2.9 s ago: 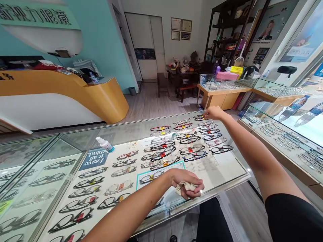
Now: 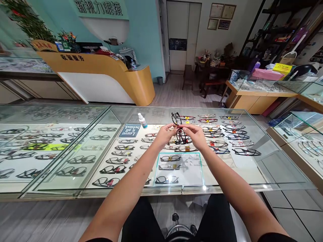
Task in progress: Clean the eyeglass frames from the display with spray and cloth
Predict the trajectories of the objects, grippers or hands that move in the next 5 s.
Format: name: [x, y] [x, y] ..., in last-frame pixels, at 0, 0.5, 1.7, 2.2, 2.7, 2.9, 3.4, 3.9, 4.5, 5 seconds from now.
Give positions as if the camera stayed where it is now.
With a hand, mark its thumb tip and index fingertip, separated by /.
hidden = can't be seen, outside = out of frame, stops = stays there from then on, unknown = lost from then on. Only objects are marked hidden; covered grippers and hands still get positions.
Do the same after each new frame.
black eyeglasses with white tag: [179, 128] [181, 128] [185, 131] [186, 127] [196, 117] [198, 117] [201, 116] [200, 117] [200, 117] [204, 118]
beige cleaning cloth: [170, 130] [177, 125] [157, 130] [164, 136] [162, 133] [165, 134] [162, 128] [163, 128] [157, 133] [157, 133]
left hand: [182, 129]/[178, 127] [183, 129]/[177, 130] [164, 117]/[162, 126] [176, 127]/[178, 129] [171, 120]/[170, 126] [172, 123]/[175, 123] [159, 127]/[161, 120] [161, 128]/[163, 121] [159, 125]/[160, 118] [148, 119]/[137, 115]
right hand: [182, 128]/[179, 127] [183, 127]/[187, 127] [187, 131]/[187, 134] [187, 128]/[188, 131] [196, 120]/[195, 122] [199, 118]/[197, 120] [203, 116]/[201, 119] [201, 117]/[199, 119] [203, 117]/[200, 120] [206, 120]/[204, 121]

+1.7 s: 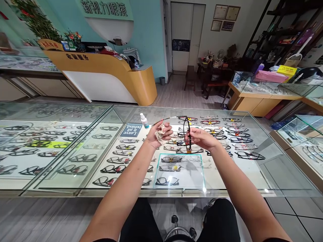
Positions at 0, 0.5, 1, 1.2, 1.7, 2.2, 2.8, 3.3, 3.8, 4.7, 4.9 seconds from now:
black eyeglasses with white tag: [187, 132] [188, 129] [199, 119] [201, 119] [204, 118] [203, 118] [204, 118] [207, 120] [203, 122] [185, 128] [182, 131]
beige cleaning cloth: [161, 133] [168, 139] [167, 136] [169, 137] [165, 129] [166, 130] [160, 135] stops
small spray bottle with blue liquid: [144, 121] [144, 121] [144, 121] [144, 121] [144, 121] [144, 121] [144, 121] [143, 120] [149, 116] [172, 129] [173, 131]
left hand: [166, 118]/[164, 126] [179, 128]/[181, 130] [174, 121]/[172, 127] [174, 123]/[177, 124] [161, 128]/[163, 120] [163, 129]/[165, 121] [161, 126]/[162, 118] [150, 119]/[139, 114] [157, 116]/[154, 117] [175, 124]/[176, 132] [177, 125]/[177, 134]
right hand: [189, 133]/[189, 136] [190, 129]/[190, 133] [199, 121]/[198, 124] [202, 120]/[200, 121] [206, 118]/[204, 120] [204, 119]/[202, 121] [206, 119]/[203, 121] [209, 121]/[207, 122] [204, 125]/[204, 123] [185, 134]/[186, 132] [183, 137]/[184, 134]

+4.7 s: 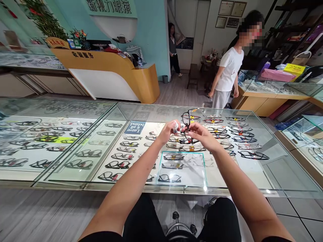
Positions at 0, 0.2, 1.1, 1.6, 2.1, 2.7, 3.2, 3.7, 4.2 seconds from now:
black eyeglasses with white tag: [188, 126] [185, 129] [192, 123] [192, 122] [192, 122] [193, 122] stops
beige cleaning cloth: [164, 132] [164, 132] [164, 132] [164, 132] [164, 132] [164, 132] [167, 131] [164, 123] [177, 130]
small spray bottle with blue liquid: [175, 127] [176, 129] [183, 130] [153, 115] [140, 118] stops
left hand: [178, 122]/[179, 130] [180, 123]/[179, 132] [187, 132]/[182, 138] [159, 115]/[158, 116] [145, 121]/[142, 117] [151, 115]/[144, 108] [171, 136]/[170, 134] [160, 112]/[163, 117] [176, 119]/[179, 122]
right hand: [188, 132]/[189, 130] [186, 135]/[187, 132] [193, 127]/[193, 125] [193, 126]/[194, 125] [193, 126]/[194, 125] [193, 126]/[195, 125] [194, 126]/[195, 124] [193, 126]/[195, 125] [196, 123]/[197, 124]

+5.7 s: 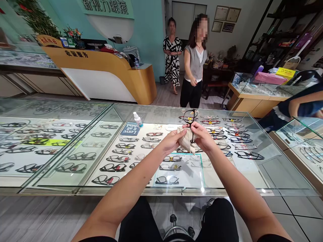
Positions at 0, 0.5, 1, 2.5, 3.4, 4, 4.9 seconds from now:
black eyeglasses with white tag: [190, 125] [189, 127] [188, 127] [191, 125] [191, 125] [191, 126] [185, 135]
beige cleaning cloth: [185, 139] [184, 140] [185, 140] [185, 139] [184, 140] [185, 142] [174, 135]
left hand: [187, 129]/[190, 128] [187, 130]/[187, 128] [192, 136]/[188, 134] [193, 140]/[191, 131] [193, 139]/[191, 129] [188, 129]/[189, 137] [176, 120]/[179, 127]
right hand: [190, 127]/[191, 128] [189, 128]/[191, 130] [189, 128]/[190, 130] [192, 127]/[190, 126] [193, 126]/[192, 127] [191, 128]/[191, 129] [186, 135]/[188, 137]

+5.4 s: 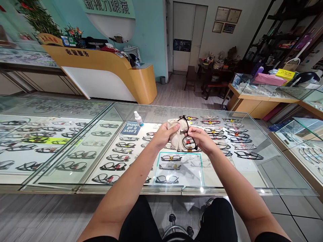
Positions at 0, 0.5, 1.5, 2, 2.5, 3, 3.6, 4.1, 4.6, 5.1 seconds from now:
left hand: [182, 125]/[180, 126] [185, 131]/[183, 125] [184, 128]/[182, 127] [186, 131]/[181, 129] [186, 127]/[178, 131] [181, 126]/[179, 129] [189, 131]/[179, 131] [184, 128]/[181, 129] [180, 121]/[178, 131] [189, 134]/[179, 129]
right hand: [187, 133]/[189, 135] [186, 133]/[188, 135] [187, 133]/[188, 135] [184, 134]/[183, 139] [183, 137]/[181, 142] [186, 134]/[186, 139] [183, 136]/[180, 140] [186, 133]/[184, 138] [181, 136]/[180, 141] [182, 135]/[179, 139]

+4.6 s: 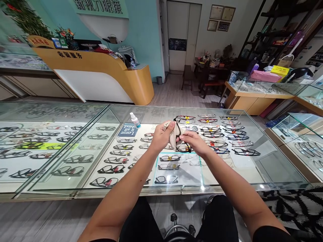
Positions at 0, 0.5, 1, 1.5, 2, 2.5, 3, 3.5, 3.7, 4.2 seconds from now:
black eyeglasses with white tag: [180, 136] [179, 135] [180, 135] [178, 137] [190, 124] [191, 123] [192, 122] [192, 134] [191, 130] [174, 82]
beige cleaning cloth: [172, 134] [171, 133] [169, 135] [171, 135] [159, 125] [157, 131] [155, 134] stops
left hand: [176, 121]/[175, 131] [185, 134]/[175, 129] [176, 123]/[174, 130] [177, 122]/[171, 131] [157, 110]/[158, 121] [161, 120]/[159, 125] [162, 121]/[158, 119] [189, 137]/[184, 117] [187, 135]/[181, 113] [169, 96]/[134, 61]
right hand: [178, 136]/[177, 141] [179, 135]/[176, 139] [180, 134]/[177, 138] [176, 139]/[173, 143] [192, 123]/[190, 129] [194, 122]/[193, 127] [195, 122]/[193, 128] [194, 132]/[192, 138] [191, 128]/[191, 135] [191, 110]/[212, 61]

